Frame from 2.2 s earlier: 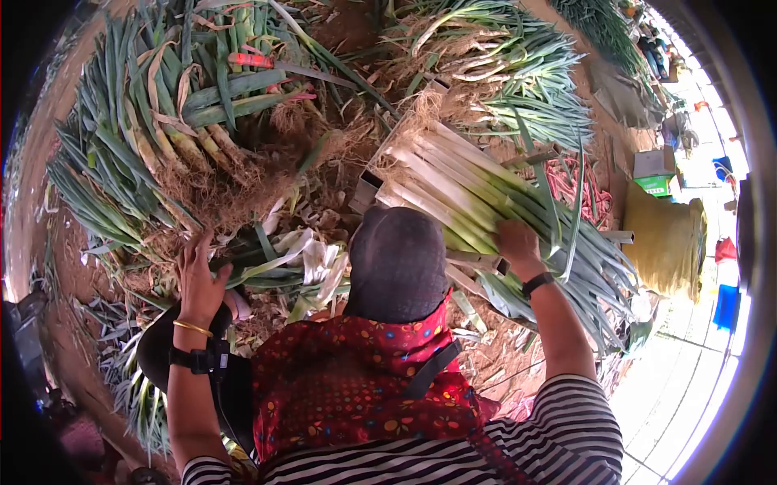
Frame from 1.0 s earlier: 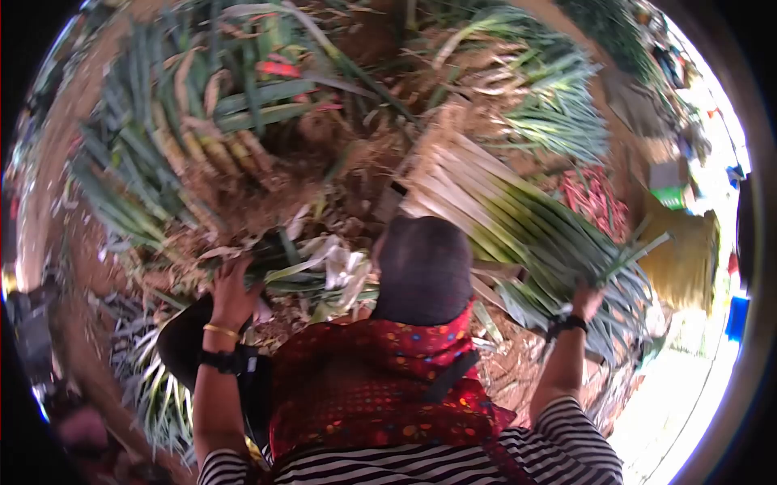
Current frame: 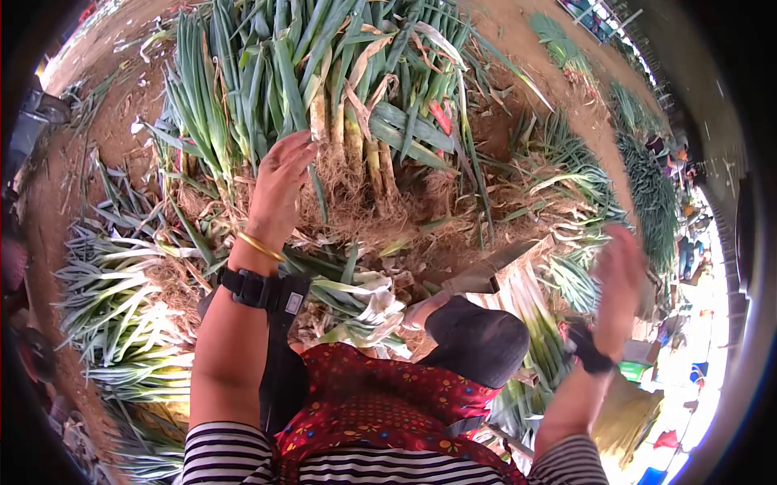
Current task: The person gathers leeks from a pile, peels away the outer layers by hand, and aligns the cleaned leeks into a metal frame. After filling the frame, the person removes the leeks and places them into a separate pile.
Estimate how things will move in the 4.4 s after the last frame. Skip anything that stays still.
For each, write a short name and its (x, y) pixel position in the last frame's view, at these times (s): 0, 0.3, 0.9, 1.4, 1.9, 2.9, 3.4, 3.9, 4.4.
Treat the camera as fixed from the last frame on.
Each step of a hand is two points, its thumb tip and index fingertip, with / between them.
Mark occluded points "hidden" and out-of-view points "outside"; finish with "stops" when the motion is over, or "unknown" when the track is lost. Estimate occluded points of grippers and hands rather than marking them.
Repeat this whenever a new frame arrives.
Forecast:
large leek with roots: (385, 158) (385, 158) (408, 103) (450, 225) (339, 204) (295, 257) (281, 273) (191, 251) (163, 231)
withered outer leek layer: hidden hidden hidden hidden hidden hidden (388, 295) (416, 434) (448, 454)
left hand: (311, 146)/(307, 133) (304, 139)/(305, 128) (338, 152)/(342, 140) (397, 132)/(446, 141) (333, 245)/(368, 201) (321, 251)/(309, 221) (226, 211)/(237, 213) (128, 168)/(142, 177) (104, 154)/(115, 169)
right hand: (605, 253)/(606, 233) (393, 198)/(407, 187) (438, 151)/(431, 152) (443, 450)/(451, 399) (386, 318)/(415, 275) (356, 297)/(360, 288) (411, 287)/(384, 290) (426, 462)/(409, 449) (461, 481)/(442, 473)

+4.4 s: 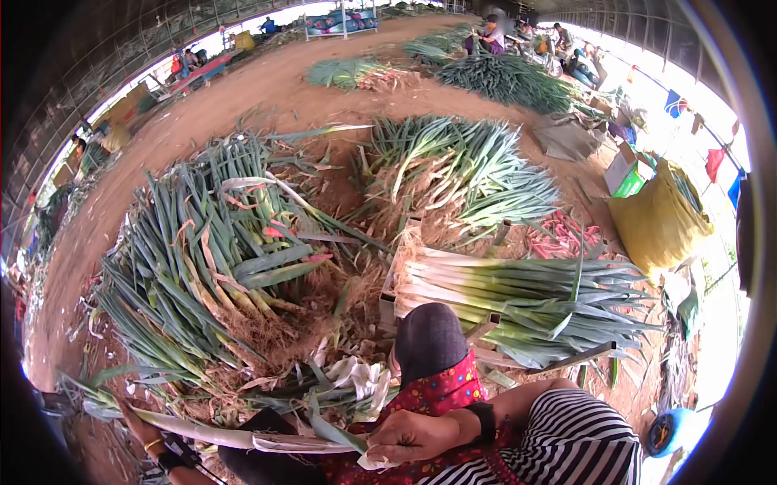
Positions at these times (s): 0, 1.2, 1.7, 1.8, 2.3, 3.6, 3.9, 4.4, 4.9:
large leek with roots: (182, 428) (223, 389) (221, 397) (194, 393) (167, 422) (184, 421) (187, 423) (183, 429) (190, 431)
green leek leaf with white sheath: hidden (209, 379) (248, 398) (263, 415) (369, 438) hidden hidden hidden hidden
left hand: (116, 396)/(127, 401) (184, 387)/(202, 369) (184, 396)/(195, 377) (168, 388)/(181, 378) (123, 406)/(133, 407) (147, 408)/(161, 417) (146, 413)/(159, 419) (144, 424)/(157, 426) (141, 426)/(156, 431)
right hand: (380, 457)/(378, 459) (245, 389)/(245, 384) (264, 396)/(269, 394) (288, 432)/(298, 421) (399, 439)/(405, 422) (265, 405)/(250, 394) (269, 395)/(265, 389) (269, 404)/(257, 398) (265, 344)/(265, 351)

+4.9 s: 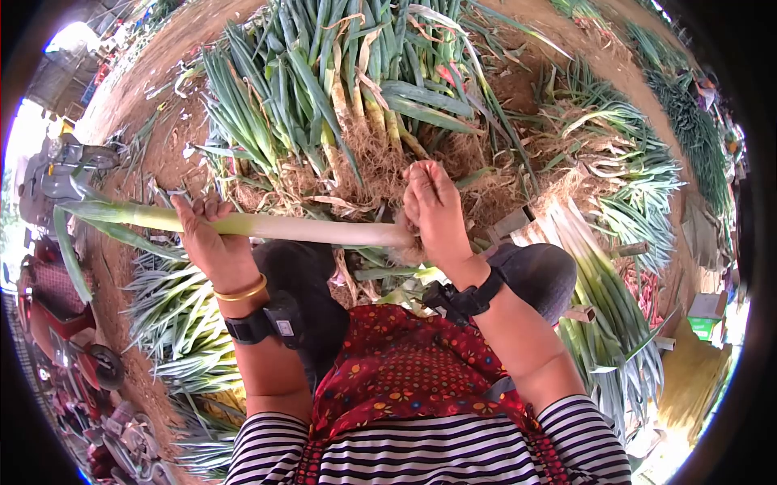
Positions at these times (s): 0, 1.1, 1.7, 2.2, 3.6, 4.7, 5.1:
large leek with roots: (237, 224) (246, 231) (240, 234) (236, 239) (195, 262) (192, 287) (184, 244)
left hand: (173, 195)/(190, 207) (217, 202)/(227, 212) (204, 205)/(213, 210) (187, 209)/(200, 218) (146, 239)/(159, 248) (137, 297)/(152, 276) (159, 220)/(160, 219)
right hand: (416, 172)/(407, 179) (373, 261)/(368, 240) (375, 252)/(375, 237) (404, 188)/(397, 195) (356, 289)/(350, 279) (382, 260)/(373, 236) (345, 299)/(334, 253)

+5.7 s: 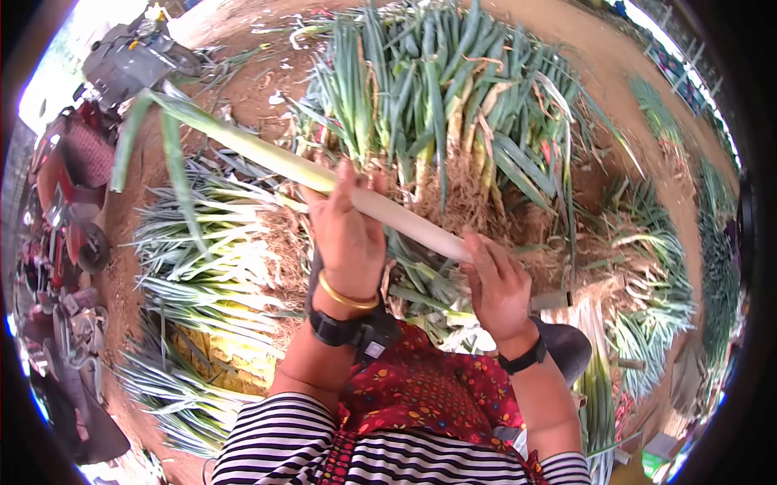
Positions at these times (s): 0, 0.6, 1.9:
large leek with roots: (322, 181) (327, 189) (612, 372)
left hand: (345, 165)/(320, 160) (384, 187)/(352, 177) (592, 332)/(606, 334)
right hand: (466, 262)/(470, 229) (491, 249)/(489, 240) (622, 422)/(630, 407)

